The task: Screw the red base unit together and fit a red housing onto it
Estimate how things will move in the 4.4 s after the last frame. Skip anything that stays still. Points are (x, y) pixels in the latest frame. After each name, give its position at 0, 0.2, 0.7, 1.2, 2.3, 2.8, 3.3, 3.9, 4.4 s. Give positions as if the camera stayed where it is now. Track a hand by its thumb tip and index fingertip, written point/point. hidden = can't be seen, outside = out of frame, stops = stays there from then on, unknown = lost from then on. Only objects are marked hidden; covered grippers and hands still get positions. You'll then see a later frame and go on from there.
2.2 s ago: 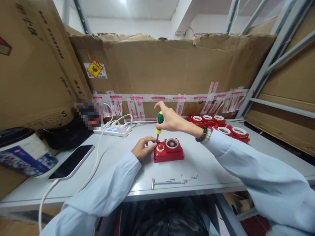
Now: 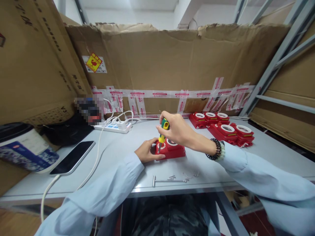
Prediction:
green and yellow screwdriver: (163, 130) (162, 131) (160, 136) (161, 134) (158, 137) (156, 134) (158, 133) (158, 133) (155, 132)
right hand: (159, 127)/(161, 124) (156, 126)/(163, 123) (157, 121)/(160, 123) (152, 129)/(159, 123) (153, 128)/(151, 123) (153, 132)/(150, 128) (155, 133)/(152, 124) (158, 137)/(144, 126) (154, 132)/(151, 129)

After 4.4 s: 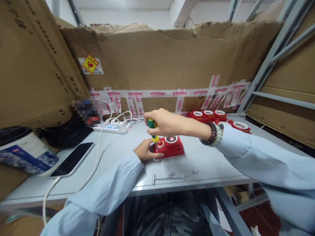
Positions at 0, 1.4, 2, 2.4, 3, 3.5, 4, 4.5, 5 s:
green and yellow screwdriver: (154, 131) (160, 121) (179, 116) (200, 108) (189, 128) (201, 119) (200, 120) (199, 120) (195, 122)
red housing cover: (168, 144) (168, 144) (168, 144) (168, 144) (168, 136) (183, 114) (181, 115) (180, 116) (175, 121)
white plastic ring: (171, 139) (171, 139) (171, 139) (171, 139) (171, 130) (188, 110) (187, 111) (185, 112) (180, 116)
small black square plate: hidden hidden hidden hidden hidden (180, 140) (180, 138) (131, 143) (132, 141)
left hand: (162, 154)/(162, 141) (163, 155)/(162, 139) (169, 172)/(164, 169) (167, 152)/(165, 133) (169, 145)/(167, 127) (175, 143)/(175, 135) (174, 138)/(174, 137) (130, 139)/(130, 139) (146, 145)/(145, 139)
right hand: (153, 131)/(150, 128) (160, 125)/(158, 112) (178, 118)/(178, 106) (196, 105)/(198, 95) (181, 142)/(174, 120) (188, 118)/(190, 110) (186, 120)/(188, 112) (185, 120)/(187, 112) (180, 126)/(182, 115)

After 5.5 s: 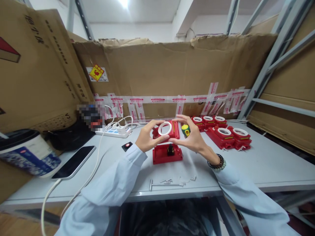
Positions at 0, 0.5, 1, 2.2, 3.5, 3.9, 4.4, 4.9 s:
green and yellow screwdriver: (187, 132) (185, 135) (186, 135) (181, 138) (185, 133) (180, 135) (183, 135) (176, 141)
red housing cover: (166, 130) (171, 131) (174, 133) (170, 138) (173, 130) (169, 136) (172, 133) (165, 139)
white plastic ring: (165, 128) (165, 130) (168, 132) (164, 136) (168, 129) (162, 136) (165, 133) (158, 140)
left hand: (169, 136)/(166, 123) (167, 131)/(170, 128) (168, 135)/(172, 128) (164, 127)/(169, 134) (168, 143)/(171, 125) (160, 129)/(162, 137) (167, 139)/(166, 128) unknown
right hand: (172, 141)/(176, 116) (171, 142)/(174, 120) (171, 141)/(174, 130) (174, 140)/(169, 128) (171, 141)/(175, 122) (168, 148)/(170, 127) (169, 147)/(171, 125) (173, 140)/(161, 133)

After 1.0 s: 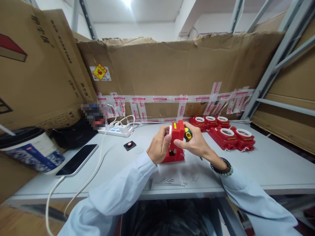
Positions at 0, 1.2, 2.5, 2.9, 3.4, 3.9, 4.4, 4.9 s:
green and yellow screwdriver: (188, 135) (184, 138) (188, 133) (182, 135) (185, 135) (178, 141) (185, 134) (187, 133)
red housing cover: (176, 132) (172, 138) (176, 130) (171, 136) (174, 133) (167, 138) (175, 133) (177, 130)
white plastic ring: (170, 132) (166, 136) (171, 129) (165, 135) (168, 133) (160, 139) (168, 133) (144, 120)
left hand: (171, 135)/(174, 128) (166, 127)/(171, 133) (171, 143)/(173, 125) (162, 128)/(164, 136) (169, 139)/(169, 127) unknown
right hand: (173, 141)/(176, 129) (176, 140)/(172, 128) (173, 141)/(178, 122) (170, 147)/(172, 126) (172, 147)/(174, 124) (176, 140)/(163, 133) (172, 143)/(174, 122) (176, 137)/(177, 120)

